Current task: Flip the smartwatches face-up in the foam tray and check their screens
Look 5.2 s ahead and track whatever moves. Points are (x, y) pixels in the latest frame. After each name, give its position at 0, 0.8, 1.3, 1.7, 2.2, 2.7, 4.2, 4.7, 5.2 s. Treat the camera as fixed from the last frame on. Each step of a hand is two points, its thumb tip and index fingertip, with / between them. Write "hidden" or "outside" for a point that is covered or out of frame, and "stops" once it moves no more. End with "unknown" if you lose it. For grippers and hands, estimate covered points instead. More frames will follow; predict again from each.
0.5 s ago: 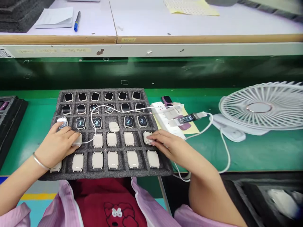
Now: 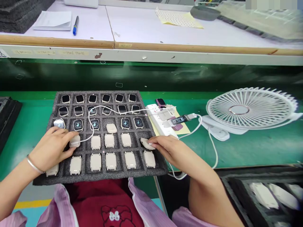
white charging cable: (107, 107) (104, 106) (106, 106) (106, 108) (106, 108) (105, 109) (113, 112) (112, 108) (112, 106)
white charging cable: (176, 177) (168, 175) (166, 177) (164, 178) (163, 179) (163, 180) (162, 139) (161, 139) (165, 160)
left hand: (75, 146)/(77, 138) (73, 138)/(78, 137) (78, 143)/(78, 138) (67, 143)/(78, 137) (67, 145)/(77, 135) (73, 140)/(78, 140) (100, 142)/(98, 145) (94, 137)/(97, 138) (94, 138)/(98, 140)
right hand: (153, 142)/(149, 146) (128, 138)/(123, 134) (127, 138)/(120, 137) (127, 140)/(120, 137) (126, 141)/(119, 137) (126, 138)/(120, 137) (112, 144)/(112, 142) (119, 139)/(117, 144) (117, 136)/(115, 140)

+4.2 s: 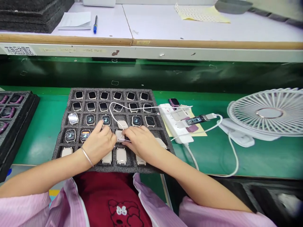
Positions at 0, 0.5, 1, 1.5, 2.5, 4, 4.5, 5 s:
cream smartwatch: (67, 153) (67, 153) (67, 153) (67, 153) (64, 158) (63, 162) (65, 164) hidden
white charging cable: (126, 107) (125, 104) (124, 102) (125, 102) (117, 122) (115, 121) (114, 123) (121, 122)
white charging cable: (178, 137) (177, 136) (180, 159) (181, 159) (178, 183) hidden hidden (187, 189)
left hand: (111, 136)/(109, 139) (106, 131)/(107, 133) (106, 131)/(109, 134) (104, 130)/(106, 135) (68, 161)/(69, 162) (67, 151)/(73, 152) (67, 152)/(69, 151) (88, 162)/(89, 158)
right hand: (123, 140)/(123, 137) (130, 135)/(128, 139) (128, 132)/(125, 136) (127, 132)/(125, 136) (166, 164)/(162, 161) (168, 159)/(165, 155) unknown

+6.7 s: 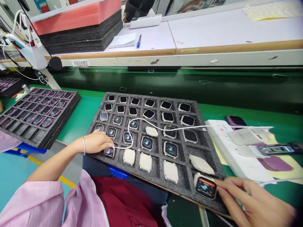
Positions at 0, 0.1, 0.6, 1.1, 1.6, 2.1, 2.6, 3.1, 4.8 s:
cream smartwatch: (170, 172) (170, 172) (170, 172) (170, 172) (177, 174) (171, 173) (172, 174) hidden hidden
cream smartwatch: (205, 187) (206, 187) (208, 188) (203, 179) stops
white charging cable: hidden hidden outside (249, 226) (275, 179) (271, 222) (271, 225) outside hidden
left hand: (113, 146)/(112, 150) (113, 145)/(112, 150) (131, 159)/(128, 160) (131, 154)/(129, 151) (130, 150)/(129, 155) (132, 149)/(128, 155) (131, 150)/(128, 155) (129, 150)/(128, 153) unknown
right hand: (219, 184)/(210, 183) (219, 184)/(209, 183) (222, 185)/(213, 185) (239, 192)/(229, 188) (198, 174)/(184, 173) (186, 170)/(177, 168) (189, 167)/(182, 170) (160, 168)/(153, 170) unknown

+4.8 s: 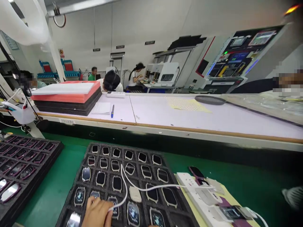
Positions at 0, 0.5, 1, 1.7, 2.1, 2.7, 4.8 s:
cream smartwatch: outside outside outside outside hidden hidden (148, 188)
cream smartwatch: (135, 194) (135, 194) (135, 194) (135, 194) (133, 191) (138, 184) (113, 168)
white charging cable: hidden (133, 183) (132, 186) (129, 174) (127, 175) (126, 174) (99, 165)

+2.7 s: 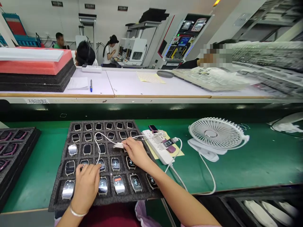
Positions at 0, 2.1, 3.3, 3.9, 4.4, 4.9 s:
cream smartwatch: hidden (127, 144) (112, 139) (112, 138) (111, 141) (111, 141)
cream smartwatch: (118, 146) (99, 141) stops
white charging cable: (110, 140) (85, 139) stops
white charging cable: (178, 176) (186, 176) stops
left hand: (96, 169)/(102, 165) (105, 143)/(100, 137) stops
right hand: (124, 144)/(120, 146) (129, 136)/(122, 133) (115, 141)/(107, 135) (116, 141)/(107, 135) (115, 143)/(106, 136) (115, 143)/(106, 137)

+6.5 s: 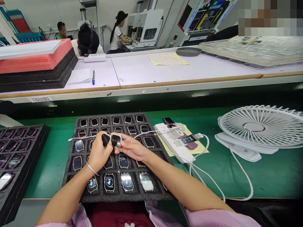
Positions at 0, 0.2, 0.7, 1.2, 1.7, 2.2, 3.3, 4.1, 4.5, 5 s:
cream smartwatch: (116, 141) (116, 140) (116, 141) (115, 140) (134, 130) (159, 155) (159, 162) (158, 153) (159, 162) (162, 166)
cream smartwatch: (106, 139) (106, 139) (106, 139) (105, 139) (106, 138) (121, 147) (123, 153) (122, 151) stops
white charging cable: (209, 176) (209, 176) (209, 176) (209, 176) (209, 176) (209, 176) (200, 201) (192, 191) (201, 199) (201, 203)
left hand: (110, 141)/(107, 135) (110, 141)/(107, 135) (110, 141)/(107, 135) (109, 141)/(107, 134) (112, 141)/(108, 130) (126, 157)/(121, 142) (126, 160)/(125, 149) (126, 157)/(124, 147) (125, 157)/(122, 146) (126, 155)/(123, 143)
right hand: (120, 142)/(111, 136) (120, 142)/(111, 135) (120, 142)/(110, 135) (121, 142)/(110, 135) (140, 133)/(129, 127) (156, 158)/(156, 149) (176, 154)/(171, 152) (160, 148)/(159, 149) (165, 162)/(161, 163) (171, 160)/(162, 158)

